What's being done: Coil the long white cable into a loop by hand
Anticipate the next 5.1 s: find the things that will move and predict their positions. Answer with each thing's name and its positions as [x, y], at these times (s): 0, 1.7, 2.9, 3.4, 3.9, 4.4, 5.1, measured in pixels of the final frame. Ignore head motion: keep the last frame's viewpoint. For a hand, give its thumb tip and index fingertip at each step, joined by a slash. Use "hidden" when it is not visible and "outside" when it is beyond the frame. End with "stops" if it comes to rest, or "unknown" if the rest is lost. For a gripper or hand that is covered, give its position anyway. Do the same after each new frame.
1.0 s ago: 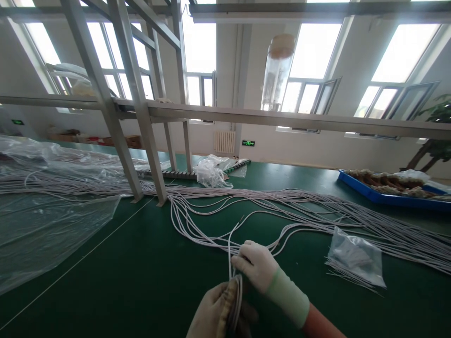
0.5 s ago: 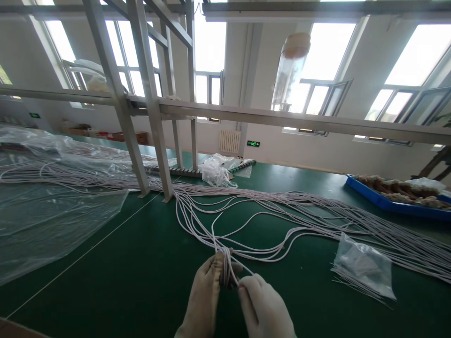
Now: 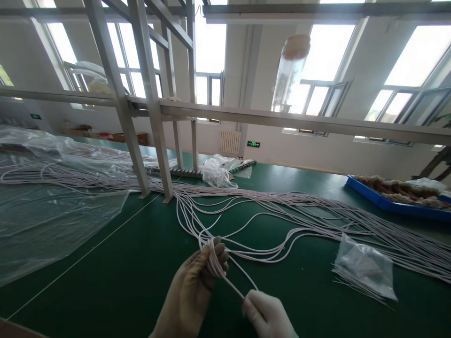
long white cable: [215, 260] [215, 277] [229, 304] [214, 285] [244, 302] [253, 311] [241, 286]
left hand: [209, 253]/[214, 245] [201, 263]/[211, 266] unknown
right hand: [242, 301]/[240, 316] [243, 281]/[246, 293] [238, 271]/[239, 273] [227, 310]/[224, 307] [259, 301]/[251, 293] [269, 287]/[261, 280] [276, 296]/[269, 287]

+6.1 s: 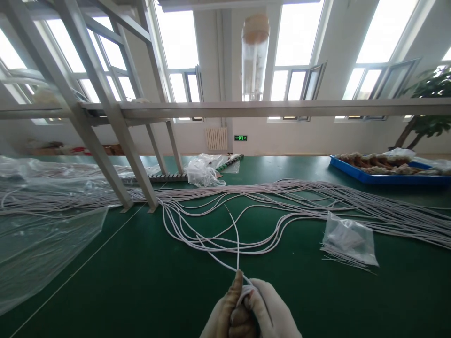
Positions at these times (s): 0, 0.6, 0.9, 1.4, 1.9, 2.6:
long white cable: [244, 297] [256, 311] [258, 304] [260, 290] [253, 278] [252, 279]
left hand: [246, 286]/[247, 299] [258, 288]/[259, 293] [261, 287]/[262, 291] [262, 280]/[259, 269] [252, 269]/[249, 258] [253, 265]/[254, 267]
right hand: [250, 288]/[244, 287] [250, 280]/[249, 285] [250, 276]/[250, 282] [263, 263]/[257, 251] [272, 265]/[257, 274] [260, 282]/[254, 275]

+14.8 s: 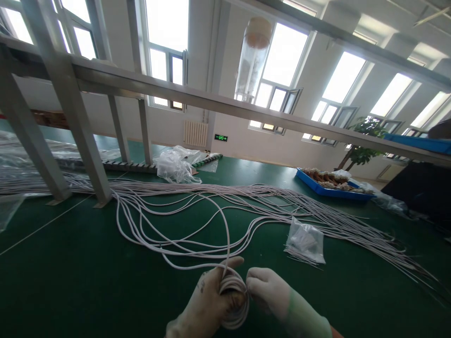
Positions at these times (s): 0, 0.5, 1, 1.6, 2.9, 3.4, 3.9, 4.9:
long white cable: [234, 299] [233, 304] [232, 302] [230, 296] [228, 291] [222, 288] [232, 298] [224, 296]
thin white twist tie: [247, 289] [247, 288] [246, 281] [245, 278] hidden hidden hidden hidden
left hand: [243, 295]/[238, 260] [250, 293]/[241, 263] [246, 293]/[241, 262] [244, 280]/[239, 257] [235, 267]/[232, 253] [228, 294]/[225, 280] [235, 277]/[232, 269] [225, 274]/[223, 269]
right hand: [244, 283]/[248, 290] [249, 283]/[245, 287] [247, 283]/[250, 293] [251, 281]/[243, 277] [233, 287]/[228, 279] [235, 303]/[219, 293] [235, 292]/[227, 288] [230, 284]/[221, 282]

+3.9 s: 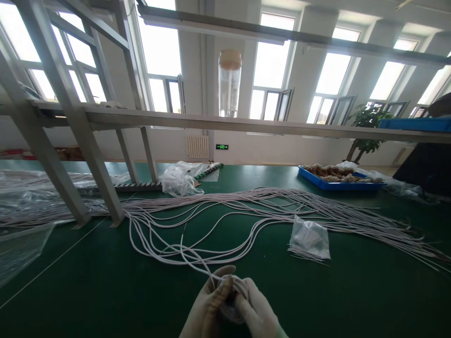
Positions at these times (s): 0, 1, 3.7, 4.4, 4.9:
long white cable: [233, 298] [226, 296] [224, 288] [223, 301] [223, 297]
thin white twist tie: hidden hidden hidden [240, 288] [230, 277]
left hand: [232, 276]/[231, 270] [224, 274]/[224, 271] [224, 268]/[222, 265] [216, 269]/[226, 274] [216, 270]/[225, 270]
right hand: [237, 292]/[230, 290] [231, 285]/[224, 284] [294, 252]/[293, 248] [253, 287]/[243, 287] [240, 292]/[225, 274]

